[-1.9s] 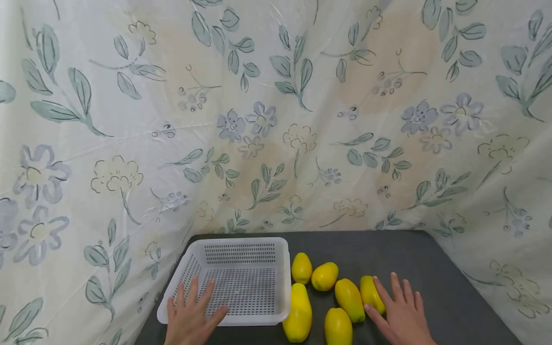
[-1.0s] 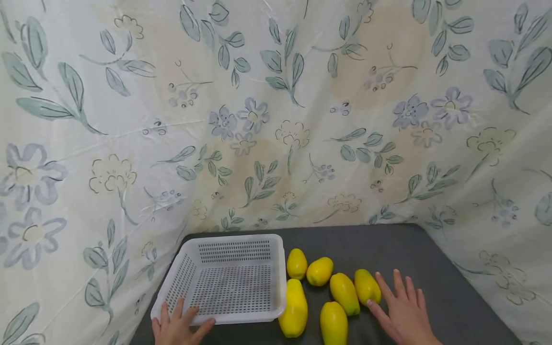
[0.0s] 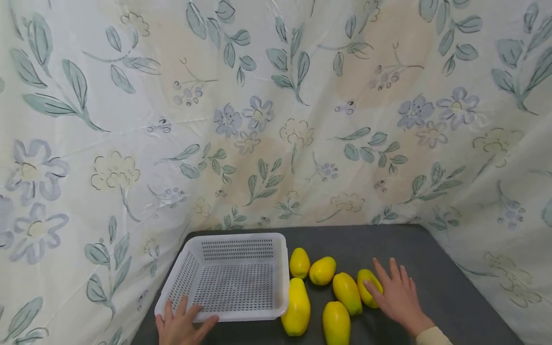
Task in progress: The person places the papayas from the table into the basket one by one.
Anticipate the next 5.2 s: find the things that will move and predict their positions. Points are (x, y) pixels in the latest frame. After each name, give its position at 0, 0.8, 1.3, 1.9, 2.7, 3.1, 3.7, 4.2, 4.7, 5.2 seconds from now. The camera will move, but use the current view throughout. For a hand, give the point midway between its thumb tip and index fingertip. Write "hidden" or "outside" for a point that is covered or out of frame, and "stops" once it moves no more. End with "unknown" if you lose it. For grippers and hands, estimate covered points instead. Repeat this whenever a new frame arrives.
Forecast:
small yellow papaya: (368, 287) (368, 286) (367, 263) (355, 254) (287, 265) (269, 276) (208, 295) stops
right hand: (371, 272) (363, 279) (367, 256) (354, 247) (284, 259) (264, 271) (270, 272) (314, 262) (373, 258) (382, 260)

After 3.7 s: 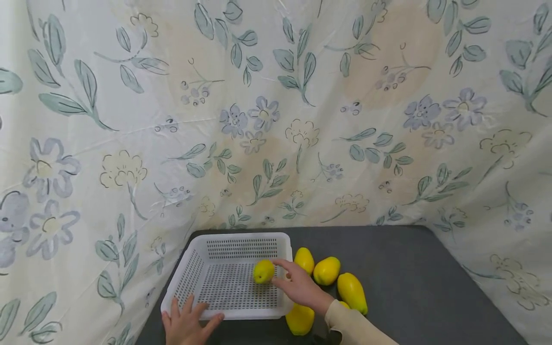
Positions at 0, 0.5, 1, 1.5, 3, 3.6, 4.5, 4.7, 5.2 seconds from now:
yellow papaya with green patch: (352, 293) (352, 293) (352, 293) (352, 293) (352, 293) (352, 293) (352, 284) (356, 271) (360, 265)
right hand: (273, 272) (318, 263) (378, 260) (387, 262) (385, 264) (354, 276) (351, 275) (357, 263) (359, 254)

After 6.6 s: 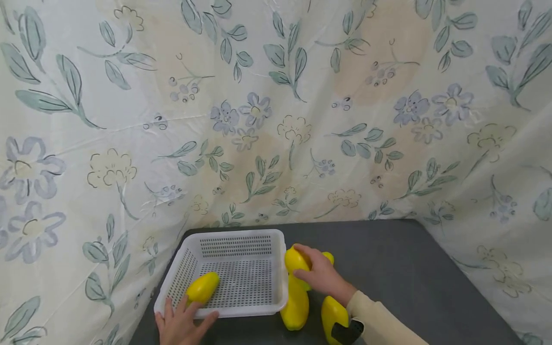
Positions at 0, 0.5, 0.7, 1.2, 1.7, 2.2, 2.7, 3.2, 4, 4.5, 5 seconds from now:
yellow papaya with green patch: (298, 267) (261, 273) (261, 275) (226, 275) stops
right hand: (296, 260) (258, 270) (259, 271) (263, 273) (268, 273) (319, 271) (377, 276) (378, 280) (376, 281) (352, 287) (328, 305)

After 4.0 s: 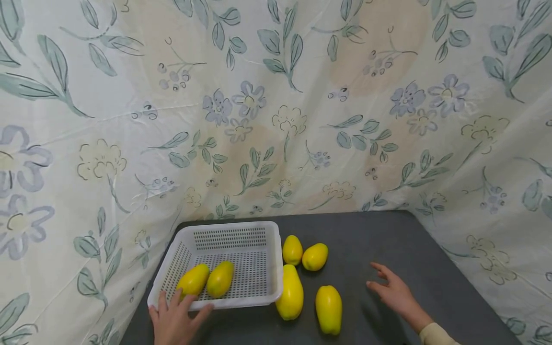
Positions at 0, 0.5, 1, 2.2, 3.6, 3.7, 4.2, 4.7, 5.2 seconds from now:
yellow papaya with green tip: (329, 310) (329, 310) (328, 310) (333, 284) (312, 267) (301, 266) (269, 268) (243, 281) (243, 281)
right hand: (370, 273) (347, 280) (322, 297) (330, 271) (308, 254) (297, 253) (264, 256) (266, 259) (275, 261)

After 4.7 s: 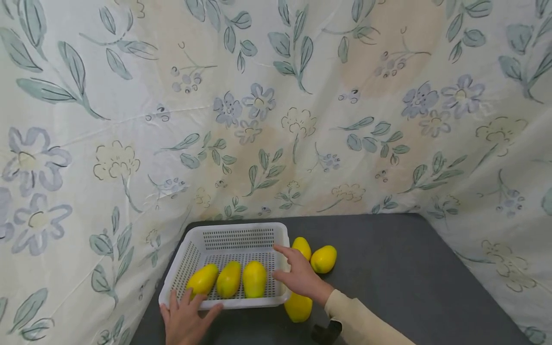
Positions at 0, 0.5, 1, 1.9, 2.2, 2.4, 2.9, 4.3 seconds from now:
right hand: (274, 260) (283, 263) (341, 266) (377, 267) (376, 267) (376, 267) (365, 268) (294, 289)

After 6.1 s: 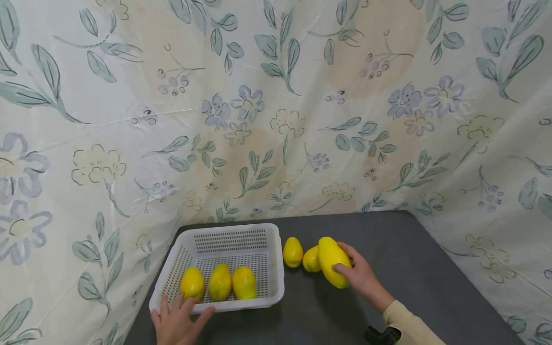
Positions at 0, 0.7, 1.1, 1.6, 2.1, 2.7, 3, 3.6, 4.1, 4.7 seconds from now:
large yellow papaya: (335, 263) (334, 268) (333, 268) (310, 267) (268, 266) (258, 277) stops
right hand: (338, 256) (337, 260) (336, 260) (313, 259) (271, 260) (271, 268) (274, 269) (289, 265) (322, 263) (356, 270)

